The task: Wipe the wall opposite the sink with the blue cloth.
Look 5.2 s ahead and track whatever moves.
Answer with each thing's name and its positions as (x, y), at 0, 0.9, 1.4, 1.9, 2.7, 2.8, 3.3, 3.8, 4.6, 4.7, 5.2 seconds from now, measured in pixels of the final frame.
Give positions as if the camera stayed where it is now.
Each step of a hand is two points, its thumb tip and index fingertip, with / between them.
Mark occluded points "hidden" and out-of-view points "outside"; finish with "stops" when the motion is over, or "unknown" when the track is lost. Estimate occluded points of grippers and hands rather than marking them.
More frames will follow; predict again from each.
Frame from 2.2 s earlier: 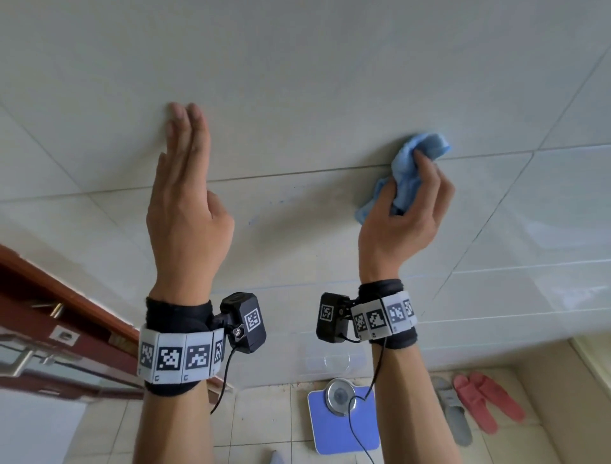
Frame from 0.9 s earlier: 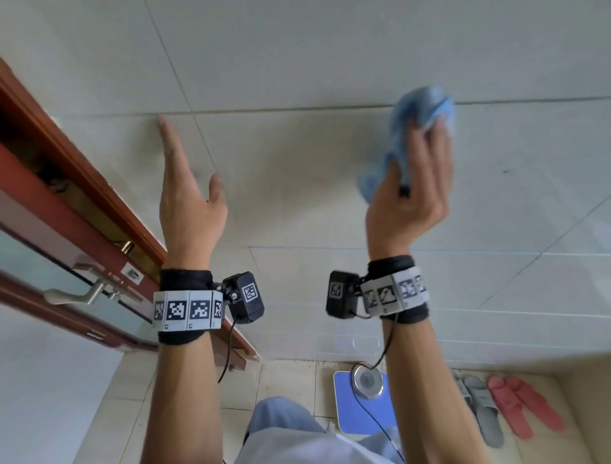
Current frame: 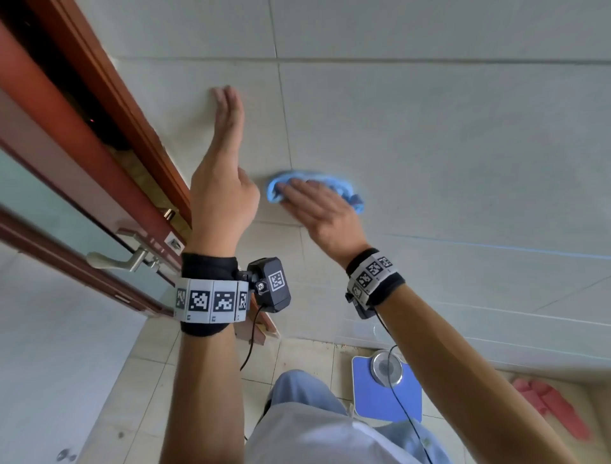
blue cloth: (316, 188) (445, 244) outside outside outside outside outside outside outside outside outside
left hand: (225, 177)/(227, 89) (364, 198)/(347, 125) (592, 232)/outside outside outside outside outside outside outside outside outside
right hand: (304, 204)/(286, 192) (433, 258)/(417, 247) outside/(599, 267) outside outside outside outside outside outside outside outside

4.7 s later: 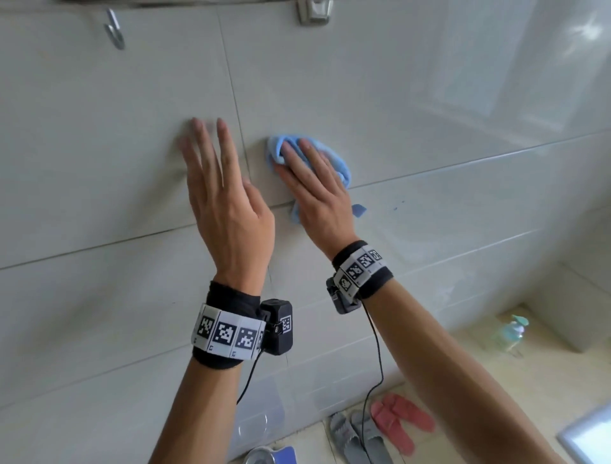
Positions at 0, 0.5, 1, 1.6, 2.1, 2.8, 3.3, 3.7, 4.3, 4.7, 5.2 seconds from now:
blue cloth: (310, 166) (401, 165) (437, 180) (427, 173) (279, 249) (263, 242) (124, 337) (179, 287) outside (181, 314) (17, 388)
left hand: (236, 177)/(210, 126) (315, 166)/(277, 123) (363, 163)/(289, 131) (295, 183)/(214, 175) (208, 226)/(166, 195) outside outside outside outside outside outside
right hand: (300, 178)/(285, 159) (406, 171)/(398, 148) (435, 188)/(429, 166) (427, 177)/(414, 158) (274, 257)/(251, 252) (260, 253)/(254, 224) (112, 344)/(76, 343) (172, 292)/(167, 263) outside (174, 323)/(183, 298) (17, 405)/outside

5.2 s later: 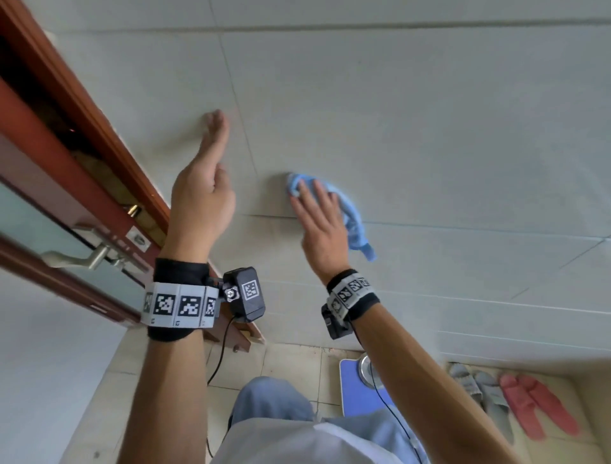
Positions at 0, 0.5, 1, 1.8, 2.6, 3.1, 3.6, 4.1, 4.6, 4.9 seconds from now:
blue cloth: (329, 207) (328, 234) (404, 255) (542, 267) outside outside outside outside outside outside
left hand: (213, 169)/(219, 111) (225, 172)/(220, 113) (308, 172)/(286, 107) (542, 183)/(553, 105) outside/(598, 222) outside outside outside outside outside/(468, 103)
right hand: (320, 223)/(298, 189) (313, 248)/(292, 225) (421, 268)/(407, 228) (563, 286)/(559, 243) outside outside outside outside outside outside

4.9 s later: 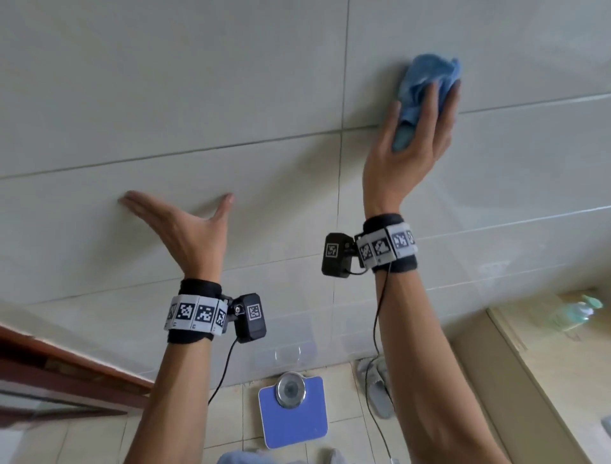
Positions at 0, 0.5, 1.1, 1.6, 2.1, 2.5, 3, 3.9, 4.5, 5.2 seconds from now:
blue cloth: (424, 94) (298, 115) (135, 55) outside outside outside (81, 298) (375, 196) (356, 254) (178, 284)
left hand: (229, 193)/(139, 202) (222, 212)/(134, 196) (61, 217)/outside outside outside outside outside (220, 264)/(186, 226) (226, 266)/(200, 223) (107, 287)/(61, 250)
right hand: (396, 111)/(427, 94) (292, 131)/(279, 121) (145, 85)/(108, 60) outside outside outside (80, 308)/(68, 305) (373, 209)/(366, 192) (353, 261)/(353, 258) (186, 292)/(178, 283)

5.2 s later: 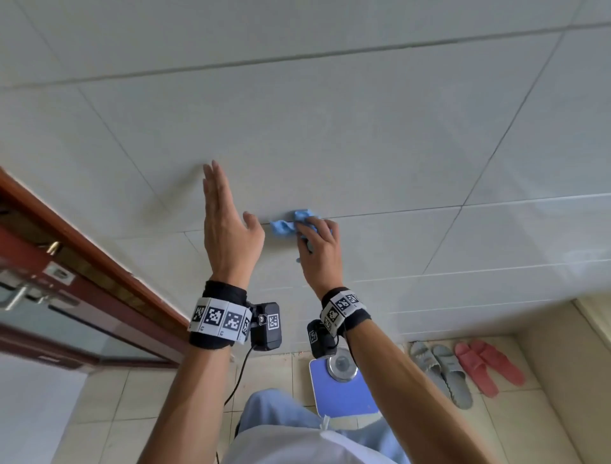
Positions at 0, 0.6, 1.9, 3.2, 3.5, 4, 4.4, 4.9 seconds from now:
blue cloth: (296, 226) (255, 180) (194, 227) (465, 218) (539, 101) (530, 42) (508, 54) (308, 79)
left hand: (242, 216)/(209, 168) (200, 222)/(166, 177) (91, 226)/(72, 159) (417, 171)/(417, 110) (449, 150)/(458, 78) (426, 106)/(418, 25) (358, 97)/(272, 86) (201, 138)/(146, 114)
right hand: (303, 236)/(296, 225) (261, 189)/(245, 177) (193, 232)/(180, 232) (468, 223)/(455, 222) (549, 118)/(544, 102) (523, 60)/(523, 39) (501, 64)/(497, 53) (310, 91)/(297, 82)

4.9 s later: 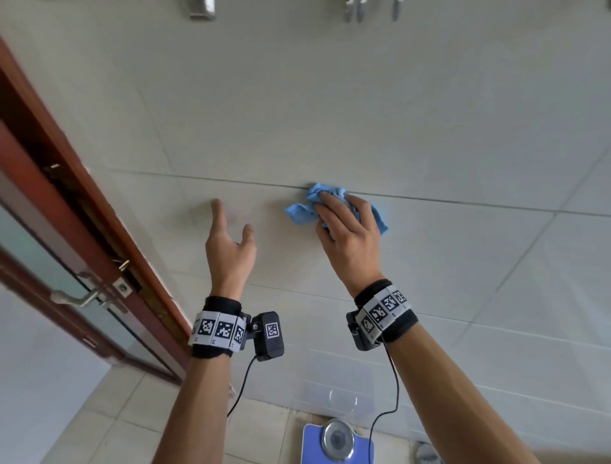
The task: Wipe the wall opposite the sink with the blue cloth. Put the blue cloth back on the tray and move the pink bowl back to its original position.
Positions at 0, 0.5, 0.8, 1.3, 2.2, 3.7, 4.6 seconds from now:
blue cloth: (331, 205) (181, 163) (196, 189) (347, 115) outside outside hidden
left hand: (245, 225)/(213, 202) (171, 234)/(148, 202) (157, 227)/(143, 194) (277, 166)/(244, 116) (567, 175)/(568, 104) outside/(75, 458) unknown
right hand: (330, 213)/(323, 205) (182, 171)/(171, 165) (187, 192)/(186, 196) (347, 129)/(335, 112) outside outside/(113, 430) unknown

